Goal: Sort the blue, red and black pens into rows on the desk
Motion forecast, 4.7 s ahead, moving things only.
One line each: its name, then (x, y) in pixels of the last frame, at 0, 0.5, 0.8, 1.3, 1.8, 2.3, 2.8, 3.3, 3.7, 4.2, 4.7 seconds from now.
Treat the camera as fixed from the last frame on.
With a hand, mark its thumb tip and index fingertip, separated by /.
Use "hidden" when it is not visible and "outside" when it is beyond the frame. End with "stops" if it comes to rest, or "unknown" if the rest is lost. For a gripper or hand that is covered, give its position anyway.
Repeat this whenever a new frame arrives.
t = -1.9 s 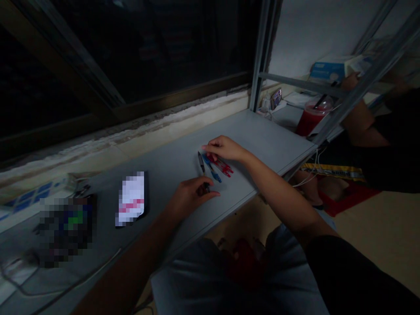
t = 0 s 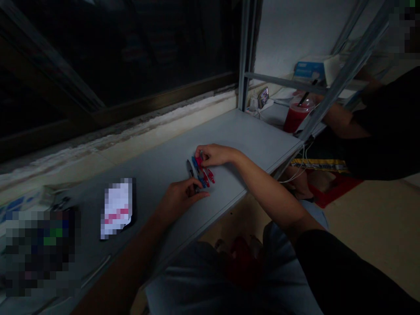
red pen: (207, 170) (206, 170) (205, 170) (208, 169) (210, 170) (206, 165) (204, 164) (201, 171) (197, 169) (191, 167) (191, 169)
left hand: (208, 194)/(202, 190) (207, 194)/(202, 190) (206, 192)/(201, 191) (207, 192)/(202, 190) (207, 193)/(201, 191) (207, 192)/(201, 192) (207, 192)/(203, 183) (204, 188)/(205, 181) (204, 187)/(197, 175) (190, 178)/(186, 169) (189, 178)/(188, 175)
right hand: (203, 166)/(197, 160) (201, 164)/(197, 160) (201, 164)/(200, 162) (201, 163)/(201, 163) (202, 164)/(201, 164) (200, 159)/(193, 149) (197, 157)/(195, 155) (193, 160)/(198, 159) (188, 147)/(203, 159) (189, 148)/(208, 154) (188, 149)/(206, 157)

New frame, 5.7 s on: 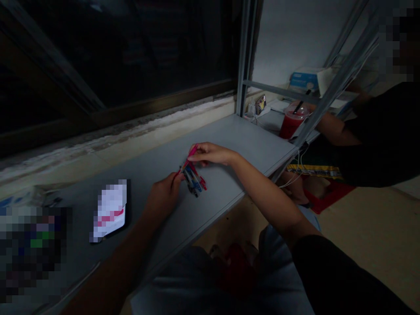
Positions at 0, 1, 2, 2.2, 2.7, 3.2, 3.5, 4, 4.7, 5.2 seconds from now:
red pen: (186, 163) (187, 162) (188, 157) (188, 158) (186, 166) (184, 165) (184, 167) (185, 170) (184, 170) (196, 179)
left hand: (182, 177)/(185, 181) (180, 175)/(182, 173) (180, 175)/(182, 178) (179, 175)/(182, 177) (182, 175)/(182, 179) (180, 175)/(182, 179) (180, 175)/(183, 179) (181, 177)/(181, 183) (184, 178)/(184, 175) (206, 201)/(203, 199)
right hand: (187, 160)/(193, 161) (190, 154)/(194, 149) (196, 143)/(197, 139) (196, 143)/(196, 139) (186, 152)/(199, 159) (188, 158)/(193, 156) (187, 154)/(194, 156) (187, 155)/(200, 162) (187, 156)/(198, 162) (186, 163)/(200, 168)

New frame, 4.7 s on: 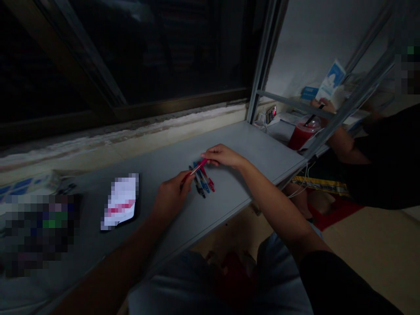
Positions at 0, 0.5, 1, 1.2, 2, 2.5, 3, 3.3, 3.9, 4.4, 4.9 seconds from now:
red pen: (195, 170) (207, 180) (206, 179) (204, 178) (206, 177) (206, 177) (207, 175) (207, 176) (207, 176) (217, 167) (220, 172)
black pen: (198, 183) (198, 183) (198, 183) (198, 183) (198, 183) (198, 183) (198, 183) (198, 183) (198, 183) (198, 183) (192, 175)
left hand: (194, 177)/(194, 174) (215, 202)/(211, 199) (217, 204)/(213, 201) (216, 202)/(213, 199) (216, 200)/(210, 194) (216, 201)/(210, 196) (212, 199)/(214, 194) (211, 199)/(214, 195) (210, 199)/(213, 196) (209, 193)/(210, 184) (210, 193)/(206, 186)
right hand: (199, 156)/(208, 163) (198, 162)/(210, 169) (198, 168)/(209, 172) (198, 168)/(208, 172) (199, 171)/(208, 174) (198, 172)/(207, 175) (198, 171)/(207, 174) (198, 171)/(207, 174) (198, 171)/(207, 175) (208, 162)/(216, 165) (201, 171)/(200, 168)

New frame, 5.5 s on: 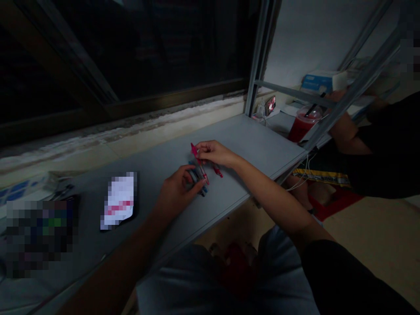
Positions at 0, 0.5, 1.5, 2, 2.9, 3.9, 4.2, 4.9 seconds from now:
red pen: (200, 164) (190, 171) (193, 163) (201, 158) (215, 157) (202, 164) (203, 165) (205, 166)
left hand: (204, 180)/(196, 169) (193, 173)/(190, 165) (188, 170)/(190, 173) (187, 170)/(188, 184) (193, 171)/(195, 179) (188, 170)/(189, 172) (188, 169)/(189, 171) (194, 174)/(193, 172)
right hand: (196, 157)/(195, 154) (191, 148)/(209, 162) (196, 154)/(200, 152) (200, 152)/(200, 143) (206, 138)/(207, 130) (195, 153)/(204, 157) (195, 153)/(206, 159) (195, 150)/(207, 158)

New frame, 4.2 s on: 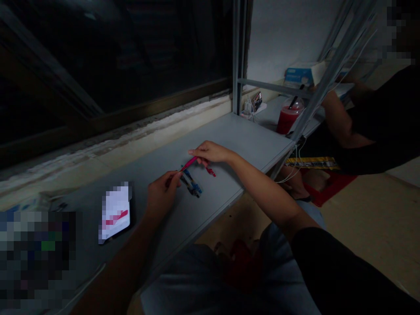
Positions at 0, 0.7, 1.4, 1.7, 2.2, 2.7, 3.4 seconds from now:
red pen: (185, 167) (187, 170) (198, 171) (201, 177) stops
left hand: (181, 174)/(182, 176) (186, 178)/(186, 176) (202, 191)/(202, 178) (208, 199)/(210, 186) (208, 197)/(210, 194) stops
right hand: (186, 157)/(197, 162) (185, 155)/(198, 161) (186, 154)/(196, 157) (184, 161)/(196, 165) (184, 162)/(197, 165) (183, 162)/(197, 166) (183, 166)/(198, 168)

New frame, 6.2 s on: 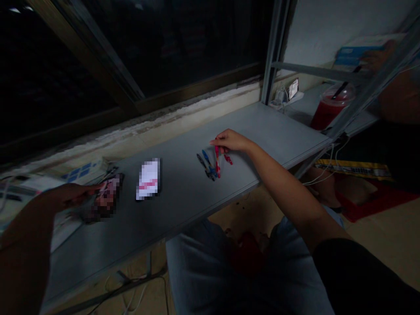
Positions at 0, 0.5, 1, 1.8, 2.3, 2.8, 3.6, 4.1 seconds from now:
red pen: (217, 162) (217, 161) (223, 159) stops
blue pen: (209, 164) (209, 164) (209, 164) (200, 161) (198, 161) (210, 154) (213, 149) (212, 147)
right hand: (207, 144)/(219, 149) (208, 144)/(219, 149) (211, 142)/(222, 148) (214, 152)/(217, 149) (211, 137)/(214, 140) (197, 149)/(219, 153) (209, 131)/(224, 144) (210, 134)/(224, 143)

